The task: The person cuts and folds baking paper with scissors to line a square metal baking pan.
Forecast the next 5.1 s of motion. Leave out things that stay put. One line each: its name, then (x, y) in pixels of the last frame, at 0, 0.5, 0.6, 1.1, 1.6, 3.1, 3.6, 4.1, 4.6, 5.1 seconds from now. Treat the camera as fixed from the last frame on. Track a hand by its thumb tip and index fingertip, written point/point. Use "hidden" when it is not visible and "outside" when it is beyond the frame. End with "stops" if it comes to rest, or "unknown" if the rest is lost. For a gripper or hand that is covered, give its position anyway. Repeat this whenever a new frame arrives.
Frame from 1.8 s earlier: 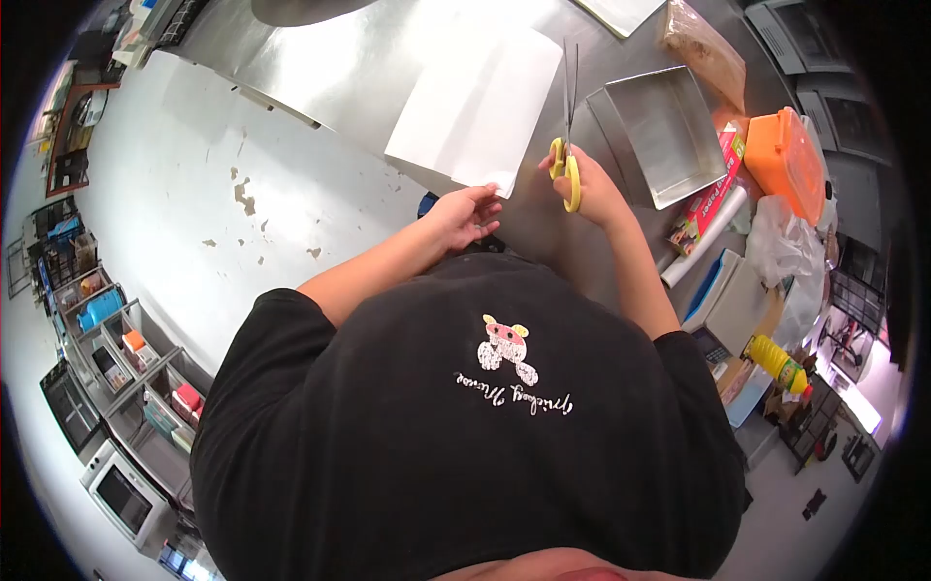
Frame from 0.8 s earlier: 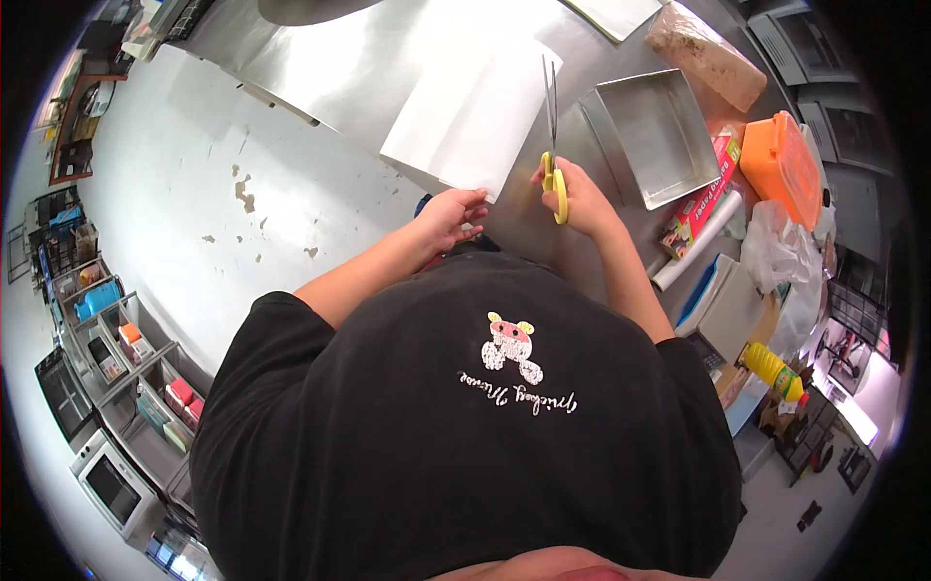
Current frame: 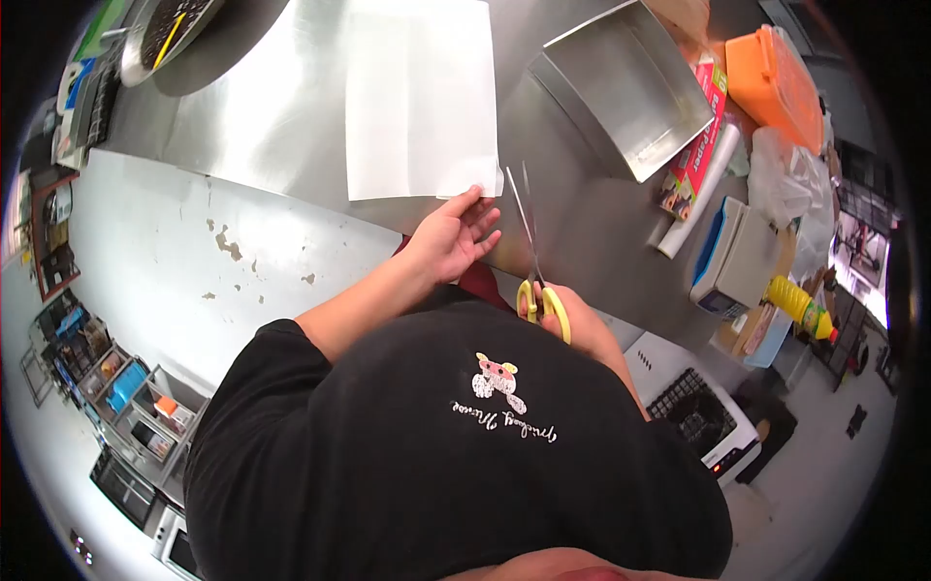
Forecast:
white baking paper sheet: (422, 99) (434, 103) (435, 104) (454, 111) (480, 111) (477, 113) (402, 143) (370, 152) (247, 208) (163, 208)
yellow-handled scissors: (537, 273) (530, 277) (527, 274) (528, 251) (539, 235) (543, 247) (573, 273) (457, 154) (150, 194) (180, 204)
left hand: (472, 191)/(480, 197) (481, 190)/(489, 195) (481, 192)/(491, 197) (496, 198)/(504, 207) (518, 201)/(527, 214) (497, 205)/(500, 215) (420, 241)/(425, 247) (306, 207)/(310, 205) (208, 221)/(200, 219) (181, 226)/(208, 230)
right hand: (537, 326)/(527, 312) (527, 320)/(519, 313) (525, 318)/(518, 313) (521, 298)/(509, 288) (547, 277)/(513, 271) (550, 294)/(531, 280) (601, 328)/(590, 300) (487, 203)/(476, 178) (186, 186)/(164, 172) (196, 197)/(162, 187)

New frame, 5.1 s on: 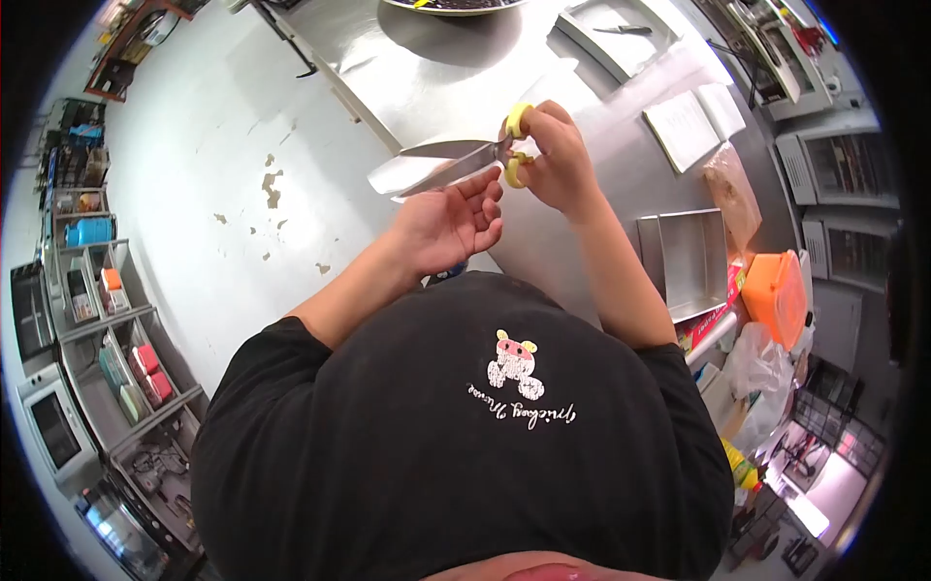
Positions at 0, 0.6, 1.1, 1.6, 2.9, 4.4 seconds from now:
white baking paper sheet: (465, 134) (568, 147) (595, 171) (591, 174) (592, 178) (559, 152)
yellow-handled scissors: (496, 150) (612, 301) (606, 310) (616, 300) (608, 287) (652, 260)
left hand: (460, 156)/(494, 183) (607, 194)/(606, 203) (625, 204)/(623, 213) (617, 220)/(619, 230) (611, 230)/(612, 240) (549, 213)/(547, 218)
right hand: (504, 157)/(508, 131) (596, 345)/(591, 331) (593, 349)/(584, 334) (612, 333)/(585, 327) (602, 304)/(579, 313) (648, 286)/(654, 275)

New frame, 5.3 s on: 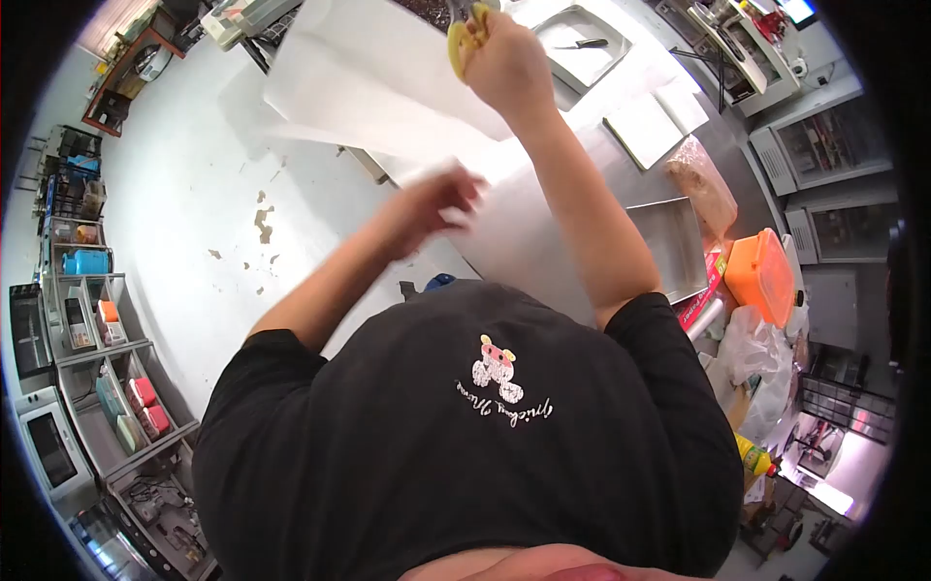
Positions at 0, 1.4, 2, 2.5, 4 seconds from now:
white baking paper sheet: (390, 87) (495, 111) (496, 149) (496, 146) (506, 146)
yellow-handled scissors: (463, 22) (584, 269) (559, 283) (558, 277) (555, 227)
left hand: (451, 161)/(479, 186) (550, 162)/(559, 174) (535, 177)/(548, 190) (533, 172)/(543, 187) (537, 196)/(544, 205)
right hand: (454, 43)/(469, 35) (584, 312)/(565, 303) (561, 321)/(548, 313) (560, 315)/(547, 310) (558, 243)/(533, 263)

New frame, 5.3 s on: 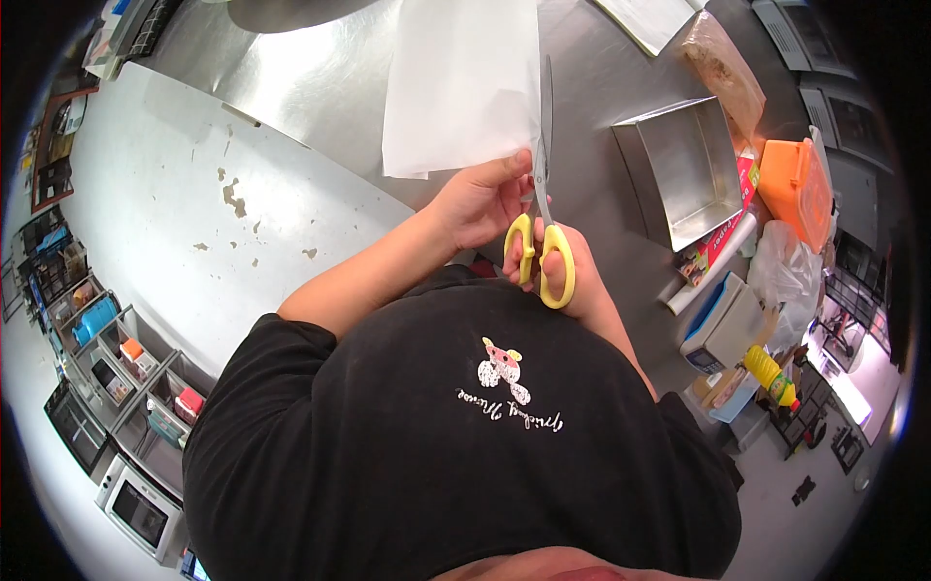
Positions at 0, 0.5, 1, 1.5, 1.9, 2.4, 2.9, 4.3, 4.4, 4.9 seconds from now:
white baking paper sheet: (464, 84) (468, 85) (478, 85) (477, 83) (464, 84) (475, 116) (469, 152) (308, 156) (328, 138) (455, 78)
yellow-handled scissors: (541, 203) (541, 203) (540, 203) (540, 202) (548, 209) (618, 231) (500, 161) (392, 114) (498, 118) (566, 288)
left hand: (515, 150)/(522, 165) (519, 150)/(532, 164) (517, 145)/(534, 160) (518, 145)/(534, 160) (527, 155)/(535, 164) (521, 224)/(524, 230) (396, 219)/(355, 206) (345, 161)/(361, 166) (380, 156)/(395, 161) (523, 125)/(537, 140)

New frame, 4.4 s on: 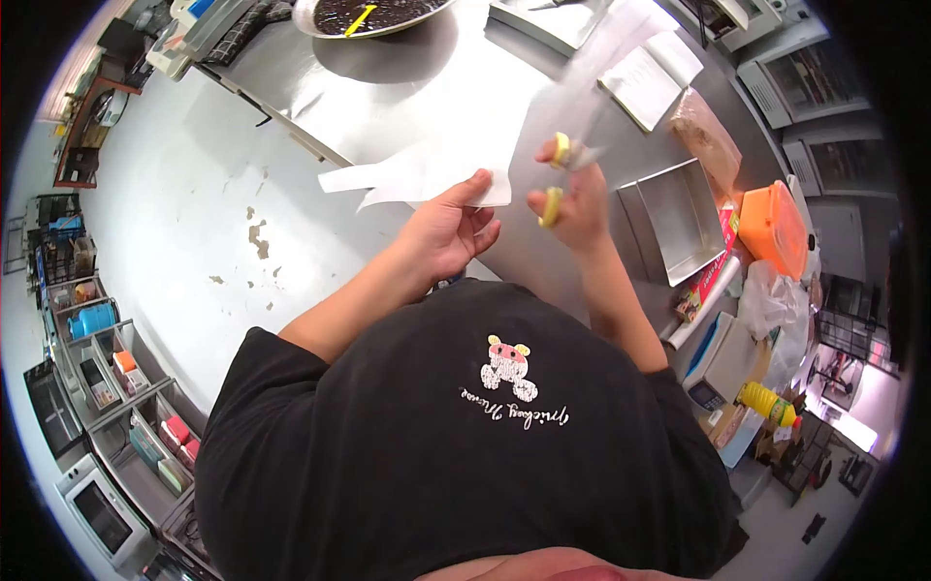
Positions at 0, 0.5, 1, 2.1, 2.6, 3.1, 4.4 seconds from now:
white baking paper sheet: (433, 163) (520, 139) (550, 146) (570, 156) (580, 161) (575, 161) (573, 156)
yellow-handled scissors: (564, 157) (594, 294) (616, 300) (624, 267) (627, 259) (628, 255) (628, 250)
left hand: (482, 176)/(488, 184) (568, 172)/(574, 185) (602, 182)/(604, 192) (607, 203)/(617, 221) (605, 202)/(615, 222) (607, 205)/(610, 225) (609, 200)/(615, 216)
right hand: (520, 192)/(549, 154) (595, 342)/(582, 328) (614, 339)/(597, 333) (622, 295)/(595, 297) (633, 284)/(595, 291) (641, 278)/(594, 287) (630, 269)/(601, 287)

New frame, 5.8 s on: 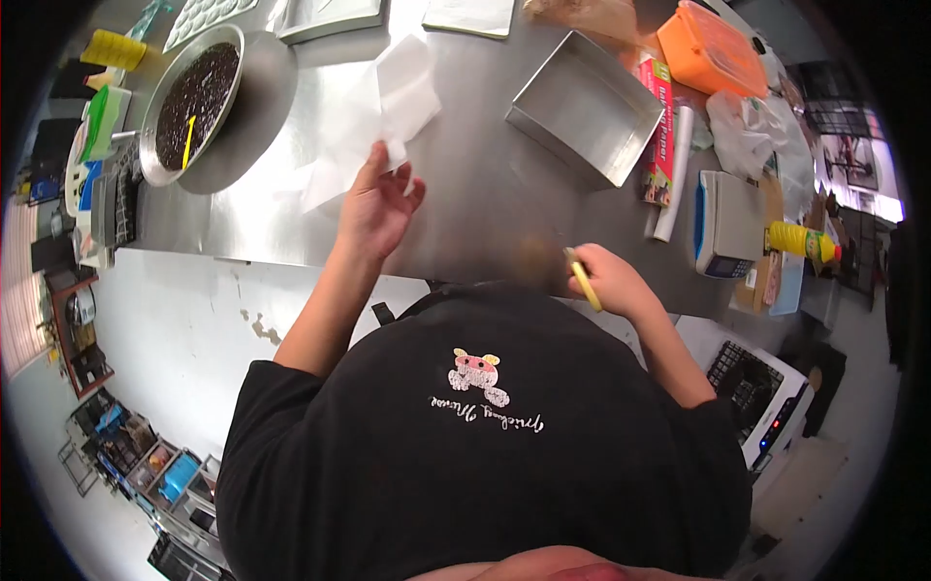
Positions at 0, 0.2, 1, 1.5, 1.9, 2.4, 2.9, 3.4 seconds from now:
white baking paper sheet: (372, 119) (356, 148) (417, 177) (413, 186) (230, 263) (176, 34) (317, 69) (476, 84)
yellow-handled scissors: (573, 259) (619, 267) (636, 284) stops
square metal baking pan: (586, 109) (586, 109) (594, 116) (567, 105) (481, 96) (492, 117) hidden hidden
left hand: (372, 147)/(384, 152) (389, 172)/(397, 175) (484, 206)/(440, 165) (392, 208)/(365, 165) (158, 234)/(162, 107) unknown
right hand: (569, 286)/(571, 270) (619, 292)/(633, 276) (612, 201)/(612, 167) (588, 180)/(576, 163) (487, 174)/(482, 137) (335, 142)/(309, 89) (413, 246)/(479, 186) (595, 125)/(642, 116)

